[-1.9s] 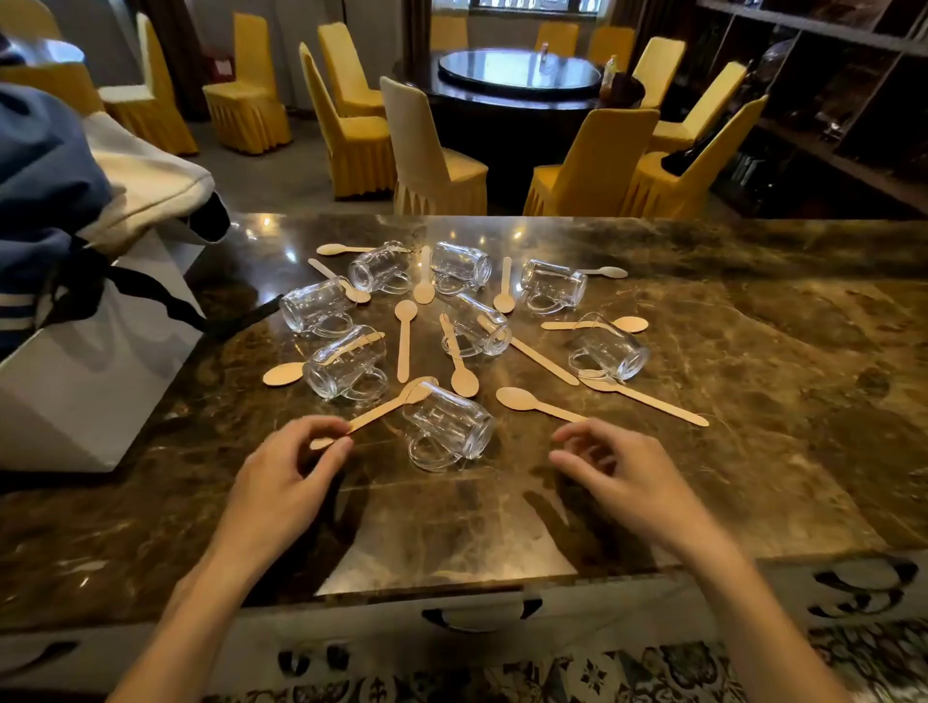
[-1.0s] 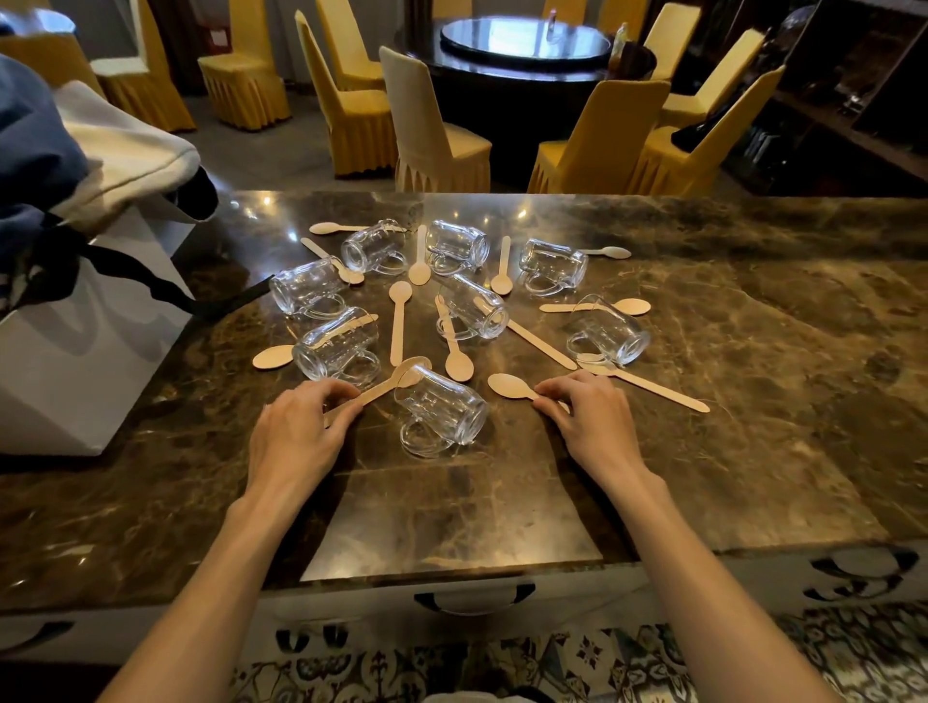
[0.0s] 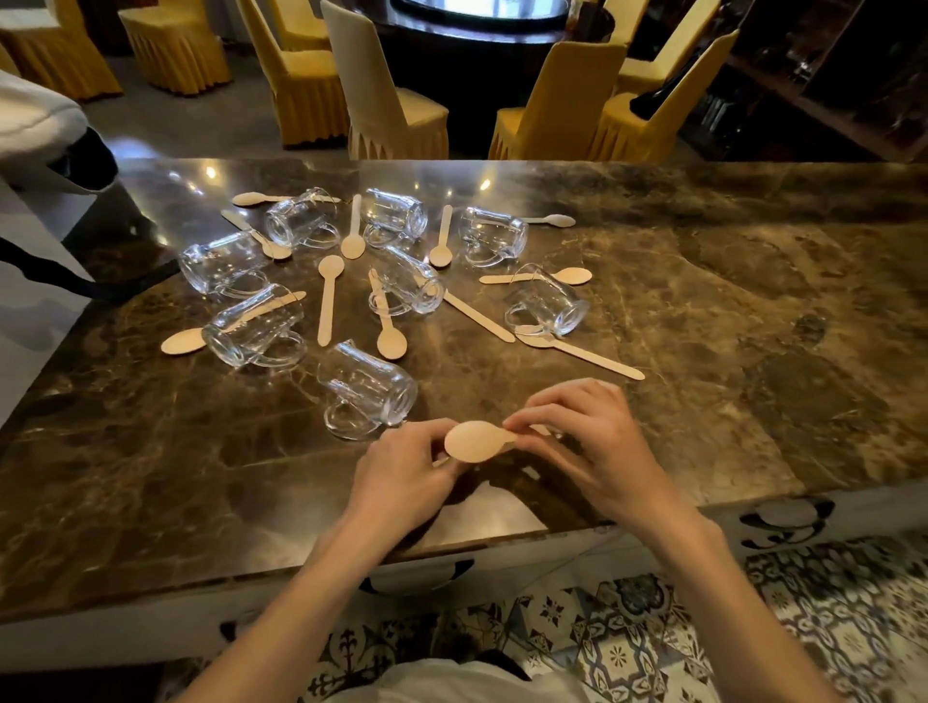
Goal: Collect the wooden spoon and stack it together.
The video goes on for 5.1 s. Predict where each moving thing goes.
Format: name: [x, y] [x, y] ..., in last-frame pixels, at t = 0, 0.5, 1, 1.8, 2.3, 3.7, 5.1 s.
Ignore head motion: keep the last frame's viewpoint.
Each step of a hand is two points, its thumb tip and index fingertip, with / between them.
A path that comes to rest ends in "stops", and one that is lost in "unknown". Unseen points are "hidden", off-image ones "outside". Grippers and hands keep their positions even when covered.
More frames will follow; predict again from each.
wooden spoon: [471, 448] [509, 445] [508, 447] stops
wooden spoon: [516, 436] [531, 464] stops
wooden spoon: [384, 315] [384, 315] [384, 315] [387, 317] [402, 346] [513, 420] [518, 441]
wooden spoon: [579, 352] [579, 352] [579, 352] [575, 351] [577, 355] [519, 460] [522, 459]
left hand: [475, 452]/[480, 427] [498, 439]/[503, 435] [499, 436]/[504, 430] [429, 327]/[371, 332] [426, 339]/[392, 335] [491, 415]/[483, 428] [512, 428]/[509, 424]
right hand: [519, 437]/[508, 420] [530, 459]/[523, 449] [525, 468]/[517, 452] [590, 359]/[596, 347] [594, 357]/[592, 351] [546, 452]/[538, 443] [546, 457]/[543, 445]

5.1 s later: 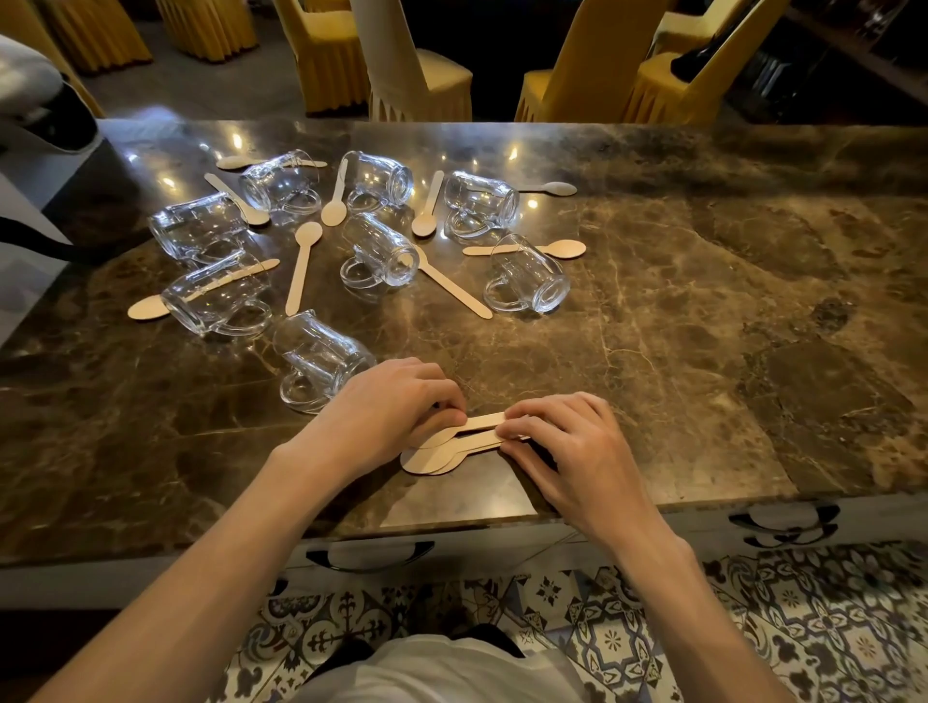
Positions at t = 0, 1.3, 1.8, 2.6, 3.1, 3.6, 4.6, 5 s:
wooden spoon: [300, 268] [305, 272] [301, 271] [294, 254] [313, 199] [344, 197] [488, 373] [477, 405]
wooden spoon: [444, 281] [446, 283] [451, 287] [450, 218] [426, 260] [458, 368] [475, 407] [474, 429]
left hand: [468, 409]/[471, 405] [326, 218]/[307, 224] [324, 228]/[291, 225] [302, 193]/[290, 206] [285, 129]/[288, 131] [333, 160]/[331, 149] [430, 380]/[421, 410] [422, 398]/[410, 419]
right hand: [504, 441]/[503, 429] [423, 238]/[429, 239] [421, 246]/[425, 243] [417, 183]/[420, 178] [388, 243]/[386, 238] [417, 354]/[410, 353] [485, 409]/[482, 392] [485, 428]/[485, 419]

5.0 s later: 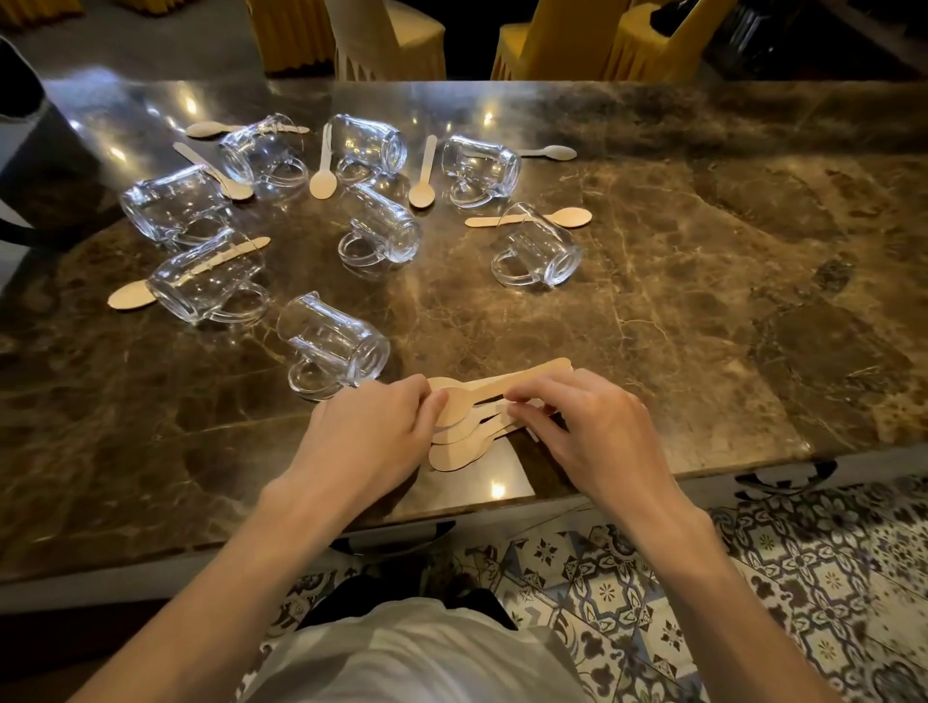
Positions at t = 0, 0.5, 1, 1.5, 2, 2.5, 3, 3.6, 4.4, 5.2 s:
wooden spoon: [496, 409] [494, 408] [485, 390] stops
wooden spoon: [190, 272] [190, 272] [190, 272] [190, 272] [190, 267] [194, 270] [156, 264] [104, 231] [276, 246] [487, 366]
wooden spoon: [212, 170] [212, 170] [212, 170] [212, 170] [212, 170] [214, 169] [220, 175] [98, 99] [313, 186] [510, 342]
left hand: [444, 381]/[430, 402] [453, 387]/[408, 401] [352, 324]/[338, 336] [138, 242]/[140, 232] [133, 271]/[140, 259] [150, 283]/[152, 268] [114, 268]/[116, 263] [45, 250]/[58, 232] [222, 249]/[236, 236] [463, 350]/[466, 353]
right hand: [511, 409]/[510, 400] [502, 408]/[503, 397] [399, 297]/[403, 282] [201, 136]/[212, 134] [156, 122]/[167, 115] [193, 161]/[201, 136] [188, 158]/[203, 130] [89, 88]/[80, 87] [315, 179]/[292, 161] [517, 343]/[499, 325]

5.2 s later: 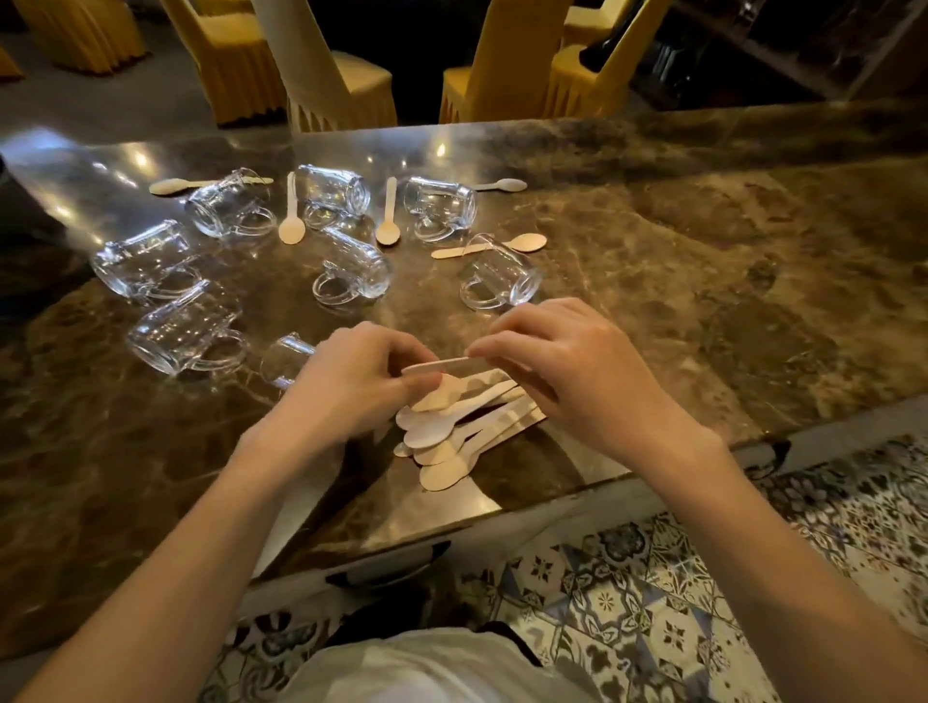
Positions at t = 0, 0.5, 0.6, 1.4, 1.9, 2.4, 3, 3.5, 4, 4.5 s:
wooden spoon: [486, 361] [507, 401] stops
wooden spoon: [389, 212] [389, 212] [389, 212] [389, 212] [389, 212] [389, 212] [384, 204] [389, 193] [446, 205] [463, 317]
wooden spoon: [489, 246] [489, 246] [489, 246] [489, 246] [489, 246] [493, 245] [491, 247] [490, 222] [472, 256] [466, 339]
left hand: [443, 373]/[446, 376] [458, 371]/[453, 379] [457, 373]/[455, 377] [469, 368]/[463, 364] [439, 241]/[437, 240] [409, 211]/[398, 215] [402, 211]/[381, 194] [380, 188]/[362, 187] [406, 203]/[412, 206] [436, 304]/[440, 304]
right hand: [492, 361]/[474, 346] [518, 405]/[492, 389] [516, 410]/[492, 391] [496, 381]/[486, 375] [508, 265]/[499, 261] [507, 223]/[500, 223] [496, 237]/[491, 233] [503, 219]/[499, 212] [489, 251]/[486, 242] [485, 330]/[479, 329]

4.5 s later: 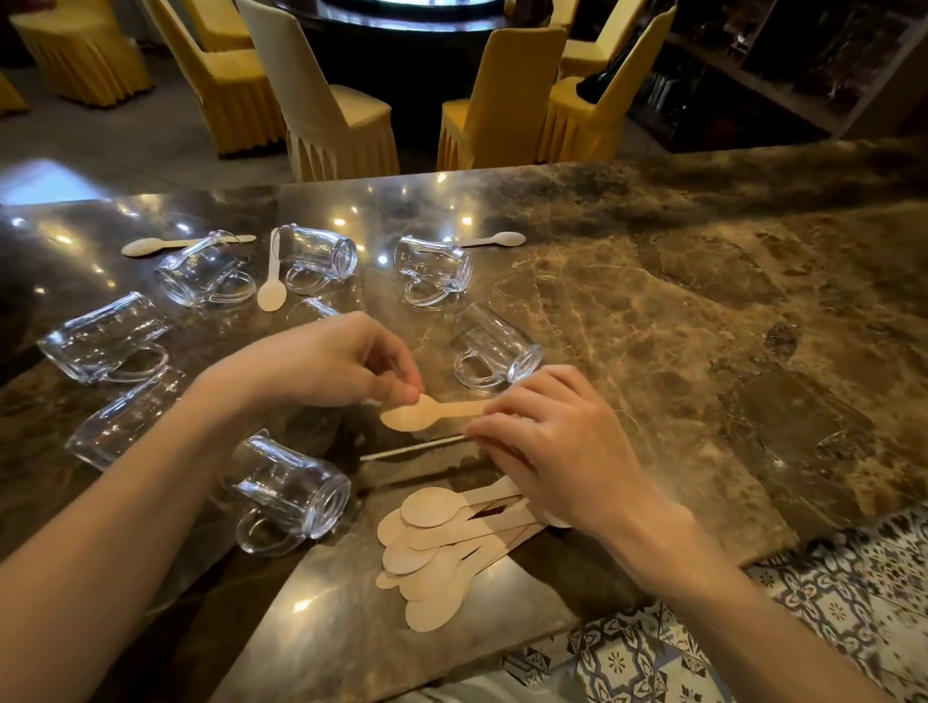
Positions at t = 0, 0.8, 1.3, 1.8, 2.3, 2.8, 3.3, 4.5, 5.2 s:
wooden spoon: [454, 410] [457, 462] [455, 468] stops
wooden spoon: [457, 439] [466, 501] [464, 498] [456, 497] stops
wooden spoon: [273, 271] [273, 271] [273, 271] [273, 271] [273, 271] [273, 271] [271, 270] [261, 172] [291, 187]
wooden spoon: [483, 241] [483, 241] [483, 241] [483, 241] [483, 241] [459, 240] [459, 244] [433, 197] [409, 227]
left hand: [422, 402]/[427, 401] [418, 448]/[424, 453] [420, 455]/[420, 455] [414, 357]/[413, 357] [307, 177]/[306, 179] [294, 223]/[271, 217] [287, 224]/[269, 215] [272, 115]/[266, 128] [251, 115]/[253, 113]
right hand: [477, 436]/[471, 432] [478, 499]/[471, 502] [475, 497]/[471, 501] [470, 374]/[463, 368] [455, 228]/[451, 224] [453, 230]/[446, 220] [453, 237]/[446, 231] [416, 195]/[414, 188] [402, 239]/[394, 219]

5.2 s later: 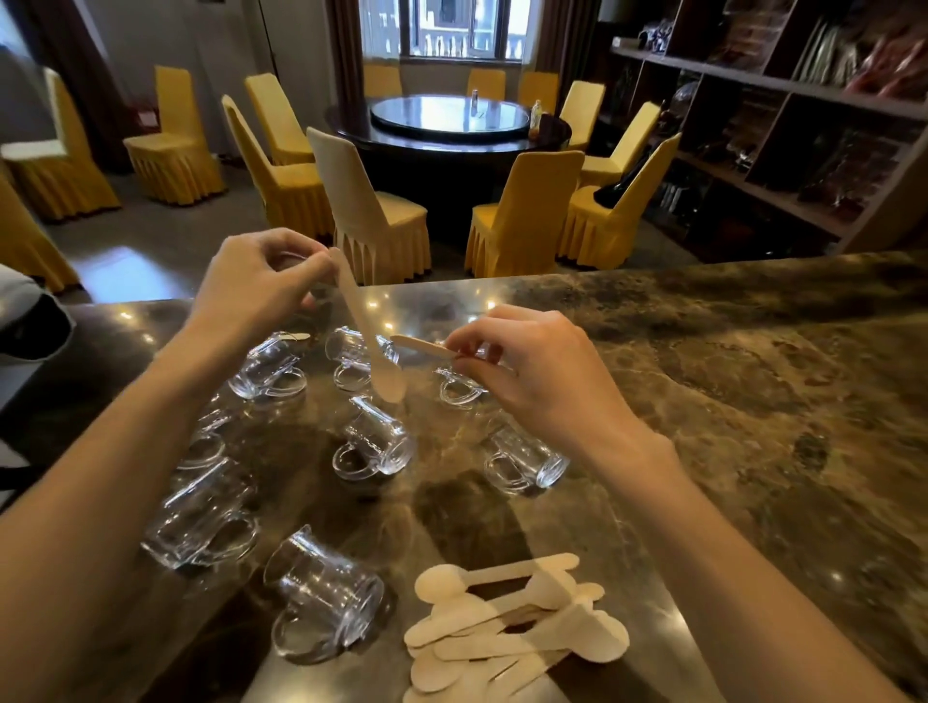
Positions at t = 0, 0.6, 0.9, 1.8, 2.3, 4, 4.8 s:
wooden spoon: [365, 326] [417, 475] [438, 550] [495, 646] hidden hidden hidden
wooden spoon: [457, 355] [475, 487] [476, 541] [503, 616] hidden hidden hidden
left hand: [335, 264]/[337, 263] [376, 451]/[374, 455] [384, 530]/[392, 538] [429, 696]/[437, 675] outside unknown
right hand: [451, 366]/[445, 349] [463, 506]/[450, 483] [464, 562]/[450, 541] [488, 630]/[468, 628] [449, 588]/[436, 564] unknown

